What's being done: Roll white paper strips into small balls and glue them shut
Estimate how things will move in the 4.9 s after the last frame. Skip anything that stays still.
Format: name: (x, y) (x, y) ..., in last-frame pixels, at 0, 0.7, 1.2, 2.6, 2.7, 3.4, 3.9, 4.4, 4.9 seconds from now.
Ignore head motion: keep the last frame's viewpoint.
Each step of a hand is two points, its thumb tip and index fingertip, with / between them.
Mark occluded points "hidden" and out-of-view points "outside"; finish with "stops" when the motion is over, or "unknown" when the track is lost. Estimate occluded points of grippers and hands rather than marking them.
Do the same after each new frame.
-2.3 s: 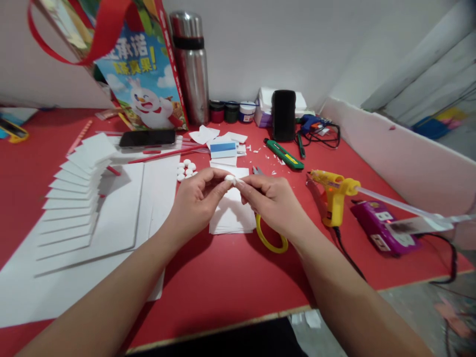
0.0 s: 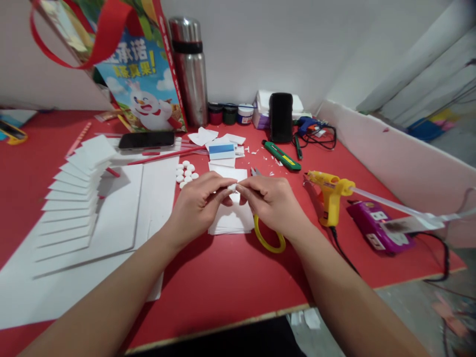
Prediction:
left hand: (232, 191)/(242, 186) (231, 187)/(237, 184) (227, 187)/(237, 180) (229, 192)/(241, 184) (230, 192)/(241, 186) (229, 187)/(234, 182) (229, 190)/(229, 186) (229, 190)/(231, 189) (215, 180)/(220, 172)
right hand: (239, 187)/(241, 201) (238, 189)/(237, 196) (241, 173)/(230, 182) (237, 186)/(234, 185) (237, 186)/(235, 192) (234, 192)/(230, 192) (230, 195)/(226, 189) (228, 186)/(223, 189) (238, 180)/(234, 186)

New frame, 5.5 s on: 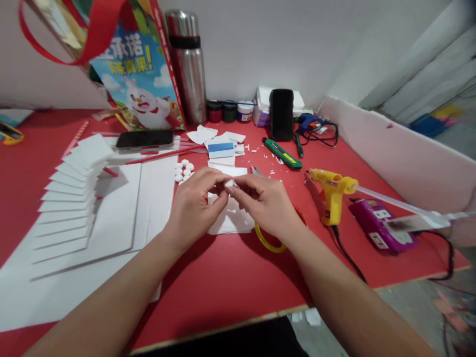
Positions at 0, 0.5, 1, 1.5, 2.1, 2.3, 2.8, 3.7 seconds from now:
small rolled white paper ball: (229, 183) (231, 185) (226, 185) (228, 187) (212, 174) (210, 171) (214, 173) (213, 172)
yellow hot glue gun: (332, 189) (332, 189) (332, 189) (333, 190) (299, 157) (277, 175) (261, 186) (262, 182)
left hand: (227, 189)/(234, 183) (237, 192)/(233, 183) (232, 190)/(225, 181) (233, 192)/(226, 185) (218, 175)/(212, 172) (215, 173)/(209, 170) (220, 178)/(214, 172) (218, 176)/(213, 171)
right hand: (231, 189)/(227, 188) (240, 186)/(240, 189) (260, 208)/(264, 214) (315, 196)/(331, 212) (282, 169)/(273, 174) (264, 183)/(256, 195) (251, 196)/(250, 210) (253, 194)/(254, 214)

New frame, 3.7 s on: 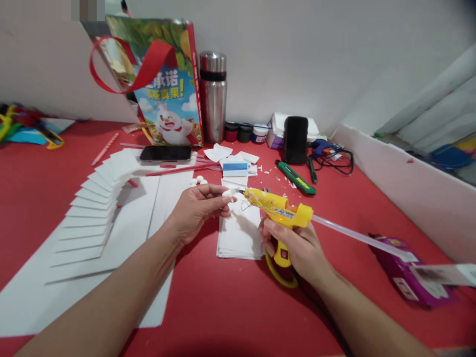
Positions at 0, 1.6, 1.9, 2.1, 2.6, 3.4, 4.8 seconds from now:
small rolled white paper ball: (228, 194) (229, 197) (230, 199) (226, 195) (227, 199) (231, 203) (231, 204)
yellow hot glue gun: (281, 216) (348, 225) stops
left hand: (233, 199)/(227, 193) (233, 202)/(229, 194) (232, 205)/(229, 196) (230, 202)/(225, 194) (231, 203)/(225, 195) (237, 209)/(226, 204) (237, 214)/(227, 204)
right hand: (266, 222)/(266, 242) (328, 224)/(346, 243) unknown

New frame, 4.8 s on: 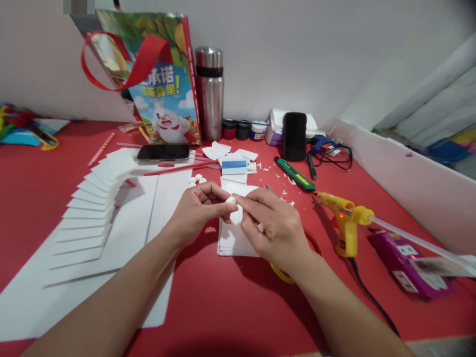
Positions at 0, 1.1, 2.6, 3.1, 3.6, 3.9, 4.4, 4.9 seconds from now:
left hand: (237, 211)/(227, 201) (242, 214)/(232, 206) (240, 211)/(232, 204) (241, 212)/(234, 204) (238, 205)/(236, 193) (238, 205)/(238, 191) (238, 205)/(242, 193) (240, 205)/(242, 192)
right hand: (247, 211)/(231, 199) (240, 202)/(242, 208) (240, 203)/(246, 207) (239, 203)/(246, 208) (242, 203)/(241, 203) (247, 198)/(246, 197) (243, 201)/(240, 201) (243, 202)/(241, 202)

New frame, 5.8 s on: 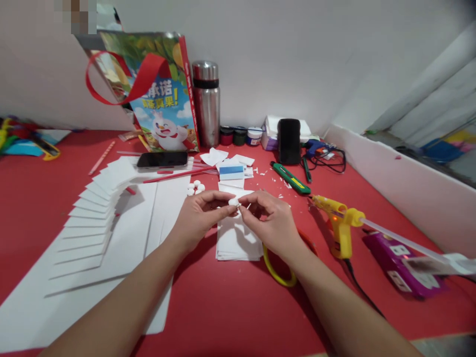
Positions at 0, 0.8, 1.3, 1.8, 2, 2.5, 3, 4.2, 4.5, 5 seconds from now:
small rolled white paper ball: (234, 202) (235, 206) (236, 209) (235, 203) (235, 204) (237, 205) (235, 203) (225, 193) stops
yellow hot glue gun: (340, 219) (340, 219) (340, 219) (340, 219) (340, 219) (340, 219) (340, 219) (272, 211) (270, 212) (268, 214)
left hand: (238, 208)/(235, 199) (238, 210)/(237, 202) (239, 211)/(237, 206) (236, 210)/(236, 199) (235, 210)/(238, 202) (234, 211)/(236, 202) (234, 209)/(235, 200) (224, 199)/(223, 190) (225, 199)/(224, 192) (227, 201)/(227, 193)
right hand: (243, 207)/(240, 206) (244, 205)/(241, 210) (243, 206)/(242, 212) (244, 205)/(241, 208) (242, 208)/(241, 209) (251, 206)/(250, 213) (333, 234)/(348, 240) (260, 217)/(259, 232) (258, 218)/(256, 233) (256, 219)/(257, 234)

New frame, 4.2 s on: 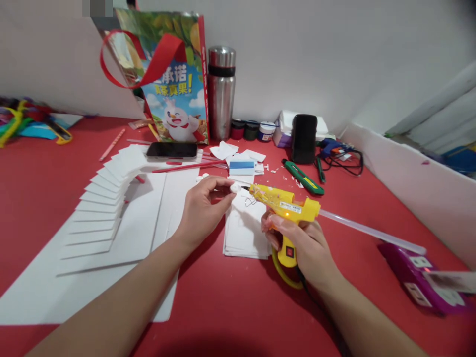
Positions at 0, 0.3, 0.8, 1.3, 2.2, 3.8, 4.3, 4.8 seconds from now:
small rolled white paper ball: (236, 188) (236, 189) (237, 191) (236, 190) (237, 190) (239, 192) (239, 190) (245, 196)
yellow hot glue gun: (287, 211) (284, 212) (281, 213) (281, 213) (283, 213) hidden (367, 225) (367, 225)
left hand: (234, 194)/(233, 186) (235, 195)/(234, 187) (237, 197)/(237, 189) (235, 196)/(237, 188) (237, 198)/(237, 189) (242, 199)/(236, 189) (242, 197)/(236, 188) (244, 203)/(242, 192)
right hand: (273, 216)/(269, 232) (270, 217)/(266, 233) (267, 218)/(267, 233) (267, 218)/(271, 238) (268, 220)/(275, 240) unknown

